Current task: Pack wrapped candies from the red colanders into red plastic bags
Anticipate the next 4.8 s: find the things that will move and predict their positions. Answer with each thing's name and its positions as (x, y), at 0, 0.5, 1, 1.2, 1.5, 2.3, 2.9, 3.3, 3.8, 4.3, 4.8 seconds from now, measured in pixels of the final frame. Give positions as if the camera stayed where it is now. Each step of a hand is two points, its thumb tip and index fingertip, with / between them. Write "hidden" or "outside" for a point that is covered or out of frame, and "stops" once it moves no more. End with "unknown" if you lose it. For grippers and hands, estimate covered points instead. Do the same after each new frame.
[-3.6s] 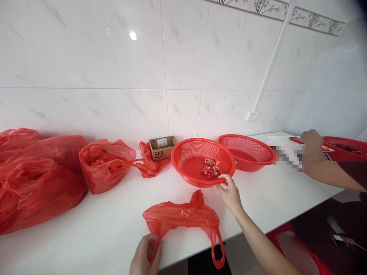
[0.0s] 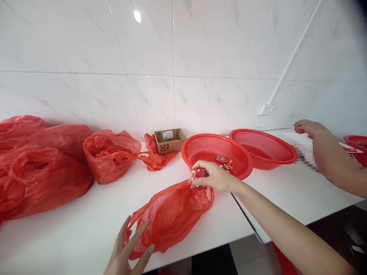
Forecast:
red plastic bag: (171, 216) (179, 214) (178, 214) (177, 214) (178, 214) (172, 214) (174, 214) (172, 213) (174, 215) (175, 213) (172, 217)
red and pink candy packet: (199, 175) (175, 208) stops
red and white candy packet: hidden hidden (220, 172) (216, 161) (210, 161) (183, 201) (184, 205) (186, 197) (187, 194) (182, 196) (185, 197)
left hand: (147, 239)/(146, 218) (152, 234)/(146, 213) (152, 237)/(148, 216) (151, 234)/(147, 215) (152, 234)/(147, 214) (152, 236)/(146, 216) (138, 229)/(146, 220) (141, 223)/(142, 218) (152, 239)/(150, 237) (149, 220)/(147, 213) (147, 228)/(149, 225)
right hand: (192, 184)/(191, 175) (206, 165)/(204, 161) (225, 181)/(221, 176) (212, 157)/(212, 160) (207, 156)/(205, 160) (184, 228)/(174, 214) (189, 208)/(181, 204) (190, 193)/(186, 200) (190, 186)/(191, 195) (181, 192)/(177, 188) (185, 208)/(177, 195)

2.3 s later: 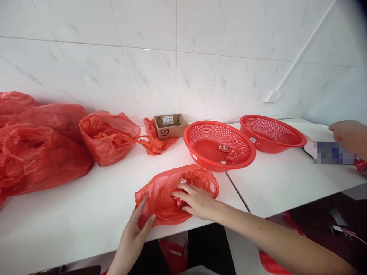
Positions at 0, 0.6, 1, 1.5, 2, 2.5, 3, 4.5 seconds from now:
red and white candy packet: (182, 183) (183, 187) (186, 179) (187, 177) (182, 178) (184, 179) (187, 181) (187, 181)
dark red candy packet with black label: (224, 148) (224, 148) (224, 148) (224, 148) (224, 148) (224, 148) (222, 150) (161, 188)
left hand: (153, 212)/(147, 195) (139, 206)/(147, 199) (142, 201)/(143, 197) (153, 215)/(151, 213) (150, 198)/(147, 192) (148, 205)/(149, 203) (155, 207)/(148, 191) (153, 206)/(142, 189)
right hand: (183, 207)/(174, 195) (188, 189)/(181, 186) (190, 176)/(186, 182) (190, 169)/(191, 178) (181, 174)/(177, 171) (186, 188)/(177, 177) (226, 161)/(219, 152) (225, 164)/(221, 158)

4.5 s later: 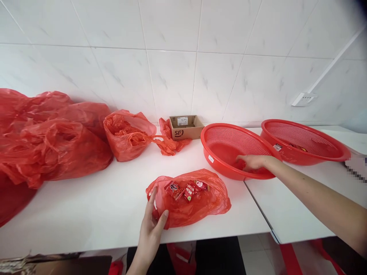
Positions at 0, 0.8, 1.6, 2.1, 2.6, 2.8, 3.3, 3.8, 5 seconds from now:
red plastic bag: (188, 199) (187, 197) (186, 198) (186, 198) (185, 199) (186, 198) (186, 199) (183, 200) (205, 197)
red candy with yellow print: (241, 163) (218, 163) (196, 190) (196, 190) (196, 190) (196, 190) (196, 190) (196, 190) hidden
orange-red wrapped candy: hidden hidden (245, 166) (233, 152) (190, 204) (190, 204) (190, 204) (190, 204) hidden
small pale round candy: hidden hidden hidden hidden hidden hidden (228, 159) (196, 187) hidden
left hand: (166, 207)/(156, 188) (168, 209)/(157, 188) (168, 210)/(156, 188) (169, 209)/(157, 189) (169, 210)/(155, 188) (169, 210)/(155, 188) (169, 209)/(156, 188) (170, 209)/(156, 188) (131, 162)/(111, 138)
right hand: (243, 171)/(239, 164) (225, 165)/(213, 150) (247, 176)/(243, 170) (238, 152)/(234, 146) (208, 172)/(201, 171) (228, 160)/(225, 155) (233, 164)/(230, 162) (204, 177)/(201, 182) (331, 162)/(307, 168)

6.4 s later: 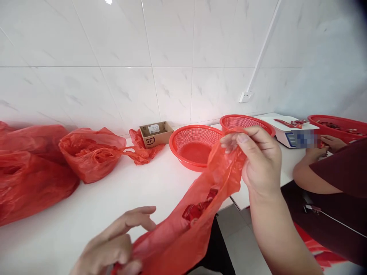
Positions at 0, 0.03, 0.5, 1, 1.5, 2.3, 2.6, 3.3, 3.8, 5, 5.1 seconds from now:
red plastic bag: (189, 222) (183, 225) (147, 215) (155, 196) (147, 197) (151, 204) (150, 197) (143, 217) (150, 206) (148, 210) (145, 211)
right hand: (236, 135)/(232, 140) (232, 136)/(229, 141) (174, 167)/(168, 167) (158, 160)/(152, 157) (150, 180)/(142, 155) (150, 176)/(149, 178) (171, 163)/(172, 166) (143, 169)/(143, 170) (149, 203)/(155, 179) (157, 202)/(154, 185) (153, 206)/(153, 188)

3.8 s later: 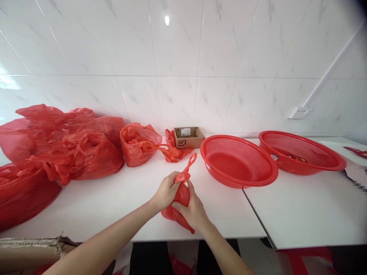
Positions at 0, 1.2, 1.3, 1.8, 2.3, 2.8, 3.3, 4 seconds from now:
red plastic bag: (179, 202) (175, 205) (173, 205) (171, 205) (174, 218) (174, 212) (173, 214) (193, 251)
left hand: (179, 177)/(181, 185) (160, 187)/(165, 187) (161, 193)/(167, 186) (165, 204)/(170, 191) (163, 201)/(171, 191) (156, 223)/(165, 220) (143, 212)/(157, 212) (191, 231)/(188, 238)
right hand: (178, 199)/(185, 179) (185, 200)/(183, 184) (180, 203)/(181, 186) (175, 210)/(176, 193) (180, 186)/(177, 188) (188, 172)/(190, 167) (182, 180)/(180, 172) (209, 175)/(206, 177)

